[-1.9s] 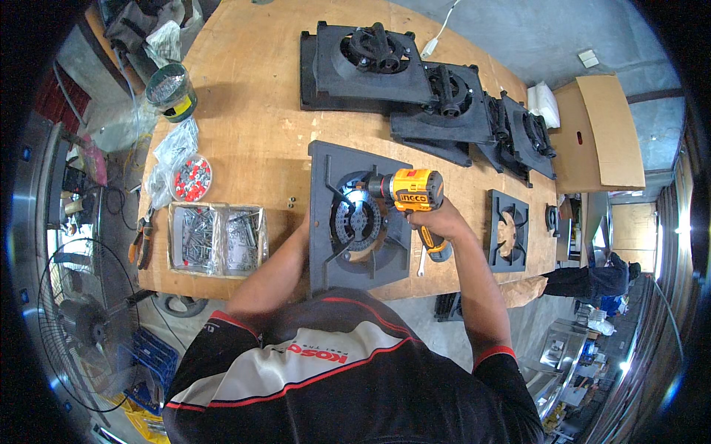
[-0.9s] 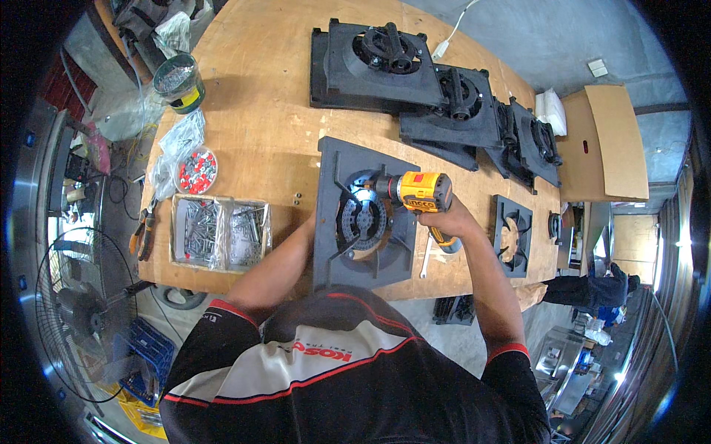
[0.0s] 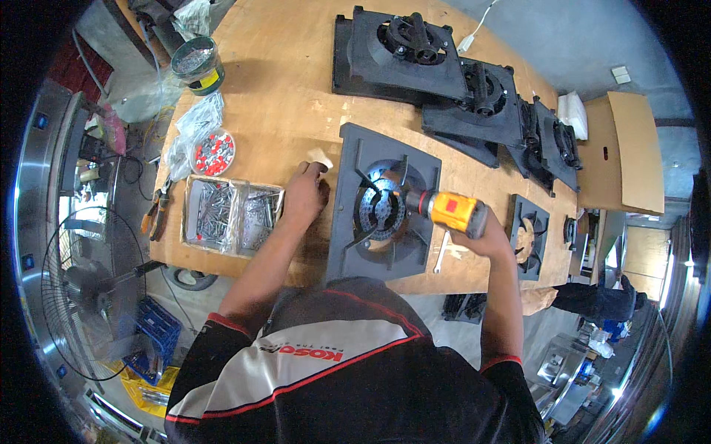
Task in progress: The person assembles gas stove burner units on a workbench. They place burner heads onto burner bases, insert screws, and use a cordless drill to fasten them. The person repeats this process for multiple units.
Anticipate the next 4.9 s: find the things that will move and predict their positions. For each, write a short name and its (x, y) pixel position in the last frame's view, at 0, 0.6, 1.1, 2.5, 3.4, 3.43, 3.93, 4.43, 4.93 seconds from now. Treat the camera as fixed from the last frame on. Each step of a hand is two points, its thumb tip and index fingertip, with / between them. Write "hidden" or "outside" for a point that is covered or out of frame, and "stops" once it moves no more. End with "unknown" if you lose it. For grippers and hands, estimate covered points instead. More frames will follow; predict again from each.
yellow cordless drill: (451, 211) (421, 274) (420, 272) (414, 258) (393, 241) (394, 242) (414, 269) (415, 274) (414, 280)
left hand: (325, 185)/(323, 171) (308, 191)/(304, 187) (348, 231)/(363, 240) (373, 209)/(382, 220) (365, 193)/(369, 201) (356, 190)/(362, 198) (320, 221)/(343, 221) (333, 230)/(344, 221) (331, 234)/(339, 223)
right hand: (449, 238)/(449, 211) (413, 299)/(418, 278) (413, 297)/(417, 277) (398, 283)/(404, 266) (379, 267)/(378, 246) (381, 271)/(381, 249) (414, 300)/(415, 282) (415, 296)/(415, 276) (424, 284)/(409, 257)

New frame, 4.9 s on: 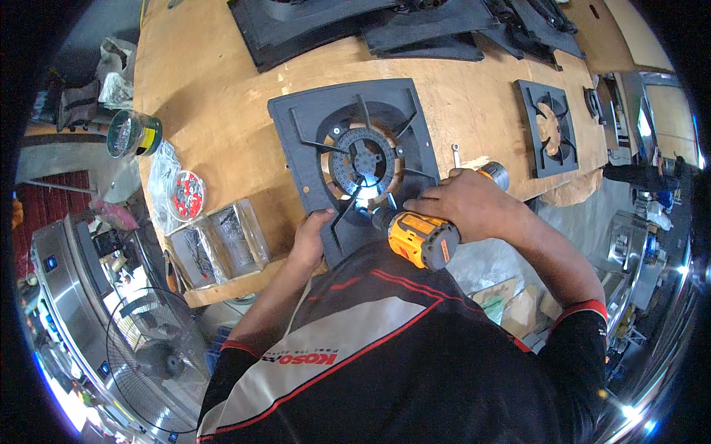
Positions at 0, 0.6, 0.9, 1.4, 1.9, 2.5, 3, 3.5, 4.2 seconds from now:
yellow cordless drill: (424, 235) (428, 225) (427, 222) (477, 172) (467, 149) (478, 165) (478, 165) (478, 165) (468, 155)
black stove base with fitted burner: (359, 163) (362, 164) (361, 162) (364, 162) (364, 162) (359, 166) (343, 165) (357, 191) (348, 203)
small metal nut: (287, 166) (287, 166) (287, 166) hidden hidden (311, 264) hidden hidden hidden
left hand: (325, 212)/(333, 193) (329, 213)/(340, 211) (329, 211)/(340, 209) (287, 168)/(281, 160) (283, 198)/(283, 197) (304, 271)/(310, 255) (272, 242)/(275, 226) (344, 213)/(350, 205) (314, 229)/(321, 219)
right hand: (443, 230)/(415, 206) (449, 229)/(416, 200) (448, 228)/(416, 196) (477, 189)/(484, 158) (476, 162)/(478, 132) (388, 111)/(391, 87) (406, 121)/(399, 103) (444, 230)/(427, 182) (470, 169)/(470, 126)

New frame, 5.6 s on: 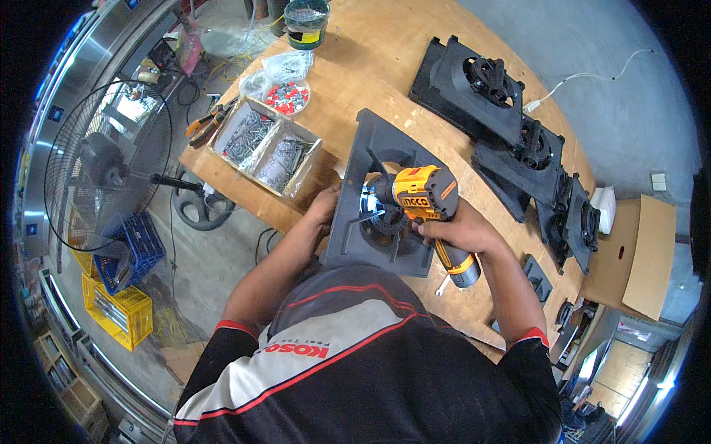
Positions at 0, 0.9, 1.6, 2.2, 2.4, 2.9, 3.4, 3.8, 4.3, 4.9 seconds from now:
yellow cordless drill: (425, 200) (417, 193) (418, 193) (429, 190) (429, 188) (419, 181) (418, 188) stops
black stove base with fitted burner: (381, 211) (383, 203) (382, 204) (387, 201) stops
left hand: (350, 186)/(358, 187) (350, 189)/(362, 195) (348, 191)/(360, 197) (345, 163)/(361, 181) (351, 161)/(361, 180) stops
right hand: (421, 229)/(415, 209) (425, 229)/(419, 201) (427, 230)/(419, 201) (434, 224)/(428, 194) (432, 223)/(424, 193) (442, 208)/(436, 186) (441, 208)/(427, 189) (441, 207)/(428, 187) (438, 206)/(424, 185) (444, 201)/(426, 176)

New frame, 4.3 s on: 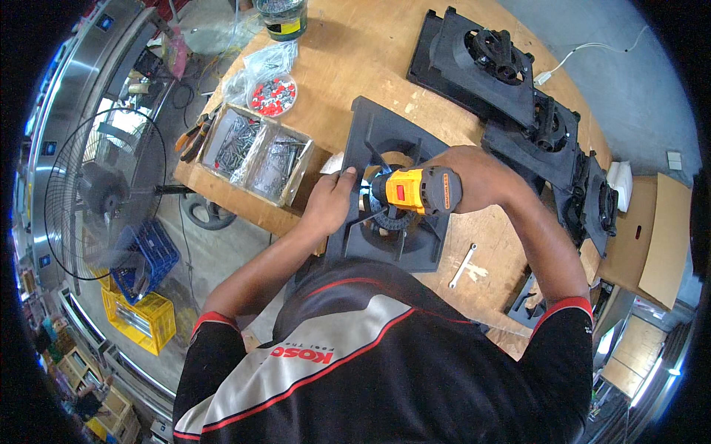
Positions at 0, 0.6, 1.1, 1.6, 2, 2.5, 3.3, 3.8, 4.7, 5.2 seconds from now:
yellow cordless drill: (419, 190) (416, 191) (504, 257) (485, 277) (486, 276) (484, 277) (485, 280) (492, 282) (552, 315) (550, 319)
black stove base with fitted burner: (389, 198) (392, 195) (390, 191) (443, 201) (427, 201) (396, 8) (412, 19) (415, 24) stops
black square stove base: (526, 304) (526, 304) (526, 304) (526, 304) (526, 304) (526, 304) (526, 304) (526, 304) (526, 304) (565, 299)
left hand: (351, 169)/(351, 185) (350, 166)/(353, 177) (322, 167)/(350, 178) (454, 212)/(433, 197) (452, 215)/(427, 197) (432, 1)/(405, 7) (434, 39)/(413, 23) (431, 164)/(435, 154) (489, 264)/(488, 256) (515, 266)/(511, 266)
right hand: (445, 206)/(429, 184) (451, 200)/(430, 174) (484, 263)/(504, 249) (477, 286)/(494, 268) (474, 286)/(494, 266) (473, 290)/(494, 269) (476, 293)/(493, 276) (476, 293)/(491, 276) (539, 321)/(547, 315) (569, 305)/(576, 305)

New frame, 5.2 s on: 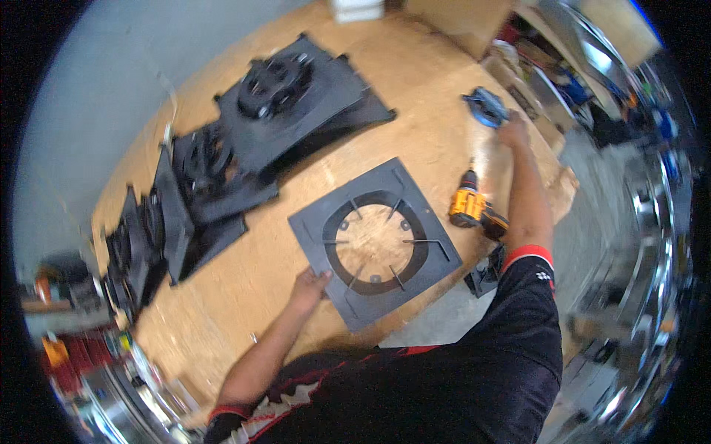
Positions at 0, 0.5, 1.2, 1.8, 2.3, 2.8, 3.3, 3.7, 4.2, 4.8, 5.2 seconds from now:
black square stove base: (374, 243) (298, 280) (243, 339) (160, 434) (163, 427) (157, 408) (188, 368) (211, 350) stops
round black burner head: (485, 108) (491, 115) (323, 325) (216, 391) (210, 346) stops
left hand: (329, 267)/(332, 267) (268, 289)/(263, 289) (222, 332)/(227, 330) outside (176, 443)/(180, 443) (159, 418)/(162, 419) (164, 377)/(167, 378) (183, 353)/(187, 356) (186, 357)/(189, 355) stops
right hand: (507, 129)/(514, 114) (504, 124)/(512, 124) (382, 302)/(367, 281) (216, 354)/(230, 359) (189, 309)/(198, 293) (226, 327)/(230, 314) (243, 332)/(247, 326) (250, 314)/(255, 303) stops

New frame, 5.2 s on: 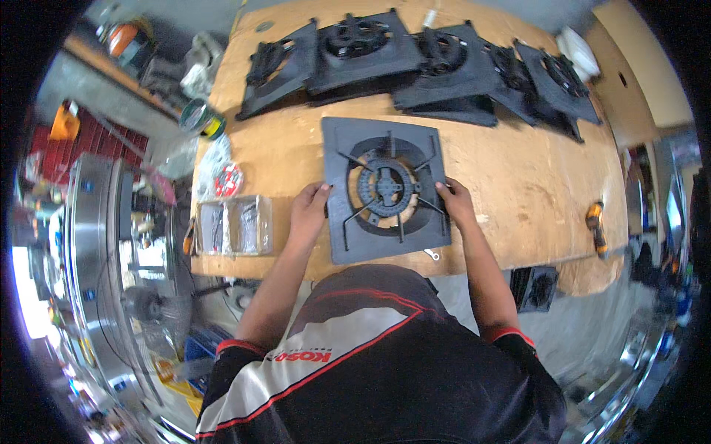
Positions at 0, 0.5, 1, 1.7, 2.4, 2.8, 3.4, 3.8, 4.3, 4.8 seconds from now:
small silver wrench: (431, 254) (434, 256) (396, 263) (396, 263) (396, 263) (396, 263) (396, 263) (396, 263) hidden hidden
left hand: (325, 187)/(330, 187) (333, 228)/(331, 220) (320, 224)/(322, 220) (226, 219)/(227, 216) (354, 152)/(356, 146) (256, 199)/(258, 191) (232, 227)/(232, 215) (360, 188)/(362, 174) (420, 174)/(422, 158) (333, 197)/(332, 174)
right hand: (439, 185)/(441, 180) (442, 254)/(451, 251) (422, 266)/(424, 258) (436, 269)/(436, 264) (428, 247)/(430, 240) (461, 285)/(461, 279) (444, 334)/(442, 335) (455, 313)/(452, 315) (443, 330)/(440, 331) (483, 284)/(489, 273)

